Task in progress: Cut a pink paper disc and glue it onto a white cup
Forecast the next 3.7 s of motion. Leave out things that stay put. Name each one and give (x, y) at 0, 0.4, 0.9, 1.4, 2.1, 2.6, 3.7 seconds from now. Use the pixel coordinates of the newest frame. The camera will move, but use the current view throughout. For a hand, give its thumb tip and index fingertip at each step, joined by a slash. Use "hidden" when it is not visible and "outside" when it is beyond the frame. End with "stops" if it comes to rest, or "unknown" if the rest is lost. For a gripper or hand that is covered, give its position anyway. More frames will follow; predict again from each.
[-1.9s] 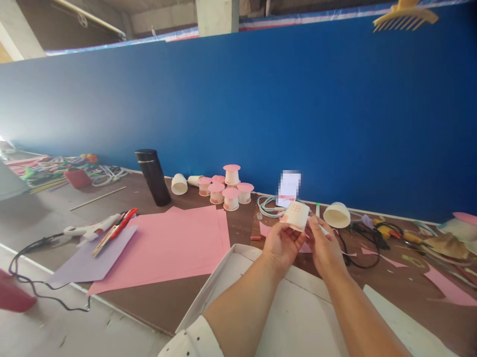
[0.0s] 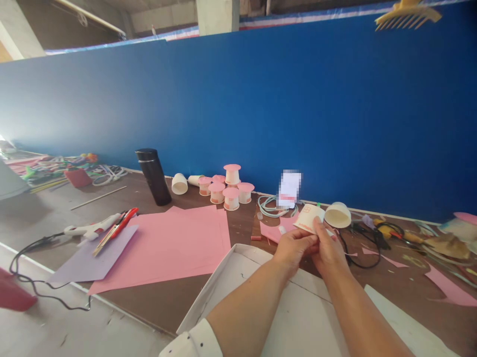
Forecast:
white paper cup with orange print: (310, 218) (306, 219) (305, 220) (308, 220) (326, 220) (319, 222) (256, 198)
white marker pen: (329, 231) (325, 232) (323, 232) (327, 232) hidden hidden (307, 230)
left hand: (323, 234)/(318, 236) (317, 241)/(314, 238) (312, 239)/(313, 242) (314, 239)/(315, 244) (299, 220)/(319, 227) (304, 227)/(304, 226) (248, 205)/(251, 205)
right hand: (315, 217)/(311, 214) (311, 217)/(307, 211) (309, 217)/(306, 211) (311, 218)/(308, 213) (338, 219)/(322, 209) (334, 217)/(312, 211) (303, 221)/(298, 221)

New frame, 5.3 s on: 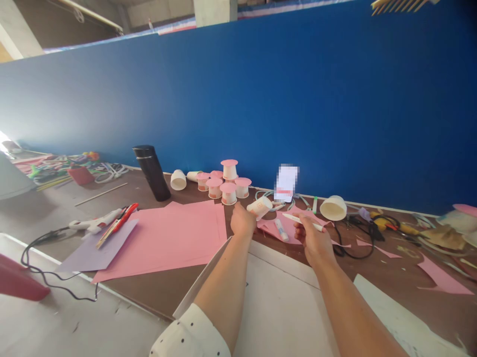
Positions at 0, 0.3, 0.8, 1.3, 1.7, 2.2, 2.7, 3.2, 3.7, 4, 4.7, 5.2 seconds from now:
white marker pen: (304, 222) (303, 222) (304, 222) (304, 222) (304, 222) (306, 223) (306, 223) (304, 224) (305, 222) (305, 221) (297, 230) (307, 229)
pink marker cap: hidden hidden hidden hidden (273, 221) (275, 219) (275, 220) (278, 223) (282, 223) (283, 223) hidden hidden
small white and light blue stick: (281, 229) (281, 229) (281, 229) (281, 229) (281, 229) (281, 229) (281, 229) (281, 229) (281, 229) (281, 229) (280, 226) (293, 220)
left hand: (248, 213)/(239, 204) (248, 220)/(246, 216) (253, 231)/(249, 223) (258, 231)/(256, 227) (275, 224)/(276, 224) (276, 222)/(280, 222) (274, 222)/(278, 221) (277, 223)/(281, 224) (279, 226)/(280, 225) (281, 225)/(281, 226) (266, 234)/(266, 234) (263, 239)/(262, 238)
right hand: (298, 213)/(294, 214) (298, 212)/(294, 214) (298, 213)/(294, 214) (298, 213)/(294, 214) (300, 212)/(296, 216) (299, 212)/(295, 219) (299, 213)/(295, 218) (296, 214)/(292, 220) (296, 213)/(296, 224) (296, 213)/(296, 222) (281, 228)/(289, 221) (296, 227)/(301, 220)

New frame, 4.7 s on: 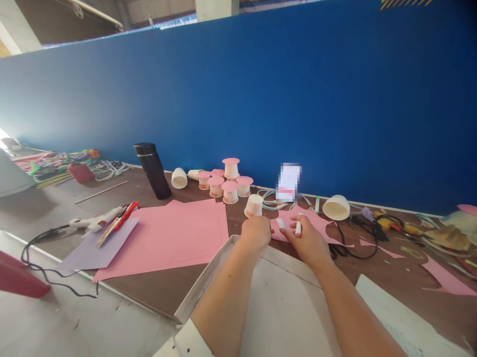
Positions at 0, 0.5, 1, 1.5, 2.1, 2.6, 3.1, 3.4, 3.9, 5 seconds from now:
white marker pen: (299, 229) (308, 228) (306, 227) (302, 228) (303, 223) (310, 221) (308, 222) (307, 221) (305, 220) (237, 199)
small white and light blue stick: (282, 225) (294, 219) (289, 219) (285, 222) (276, 215) (268, 209) stops
left hand: (267, 233)/(267, 233) (265, 238)/(263, 237) (264, 230)/(266, 231) (264, 212)/(265, 213) (267, 211)/(267, 215) (276, 218)/(279, 218) (276, 219)/(281, 218) (280, 222)/(283, 221) (285, 225)/(286, 228) (232, 206)/(231, 208)
right hand: (283, 227)/(290, 220) (298, 226)/(302, 220) (293, 225)/(297, 219) (290, 227)/(293, 222) (289, 219)/(293, 213) (304, 211)/(295, 210) (299, 213)/(297, 219) (297, 213)/(298, 223) (294, 215)/(299, 225) (303, 214)/(298, 217)

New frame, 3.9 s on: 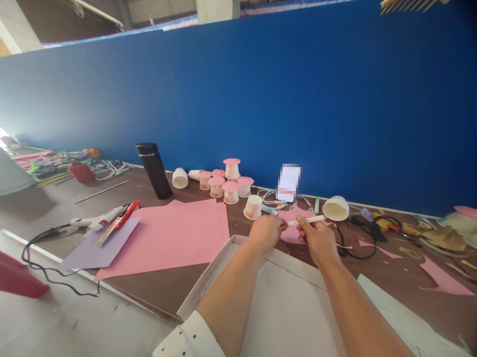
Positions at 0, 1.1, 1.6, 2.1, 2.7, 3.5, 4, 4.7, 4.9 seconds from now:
white marker pen: (306, 221) (238, 200) (235, 211) stops
pink marker cap: (286, 224) hidden (229, 219) stops
jagged pink paper scrap: (292, 228) (296, 229) (300, 229) (307, 227) (300, 228) (297, 235) (297, 235) (291, 230) (293, 228)
black-handled scissors: hidden hidden hidden (330, 251) (330, 251) (347, 263) (358, 268) (373, 250) (383, 239)
left hand: (286, 226)/(286, 229) (233, 207)/(232, 208) (276, 228)/(276, 232) (269, 224)/(268, 225) (272, 225)/(267, 229) (272, 222)/(271, 227) (276, 221)/(277, 225) (273, 217)/(273, 205) (273, 215)/(268, 201)
right hand: (295, 216)/(300, 225) (303, 215)/(298, 218) (306, 217)/(302, 221) (337, 243)/(337, 242) (330, 248)/(335, 247) (349, 267)/(355, 266) (365, 269)/(368, 283) (364, 257)/(364, 254) (372, 241)/(378, 235)

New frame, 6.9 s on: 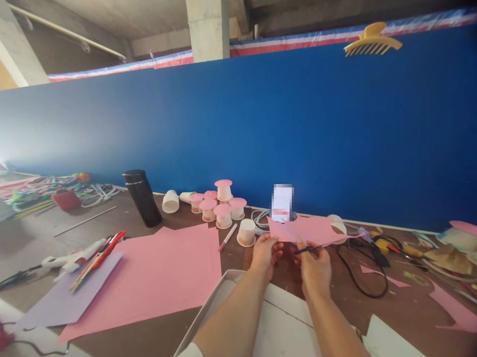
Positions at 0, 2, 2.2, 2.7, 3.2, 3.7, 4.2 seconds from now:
jagged pink paper scrap: (306, 230) (288, 249) (287, 241) (279, 226) (264, 226) (261, 231) (267, 229)
black-handled scissors: (313, 248) (319, 248) (320, 244) (329, 245) (319, 243) (311, 242) (313, 243)
left hand: (278, 235)/(273, 237) (283, 236)/(286, 239) (280, 229)/(275, 244) (283, 232)/(277, 228) (280, 237)/(273, 233) (280, 238)/(279, 242) (279, 232)/(274, 237)
right hand: (295, 238)/(306, 240) (302, 253)/(304, 233) (305, 247)/(307, 231) (311, 240)/(317, 233) (302, 239)/(305, 233) (293, 245)/(298, 231) (295, 245)/(301, 230)

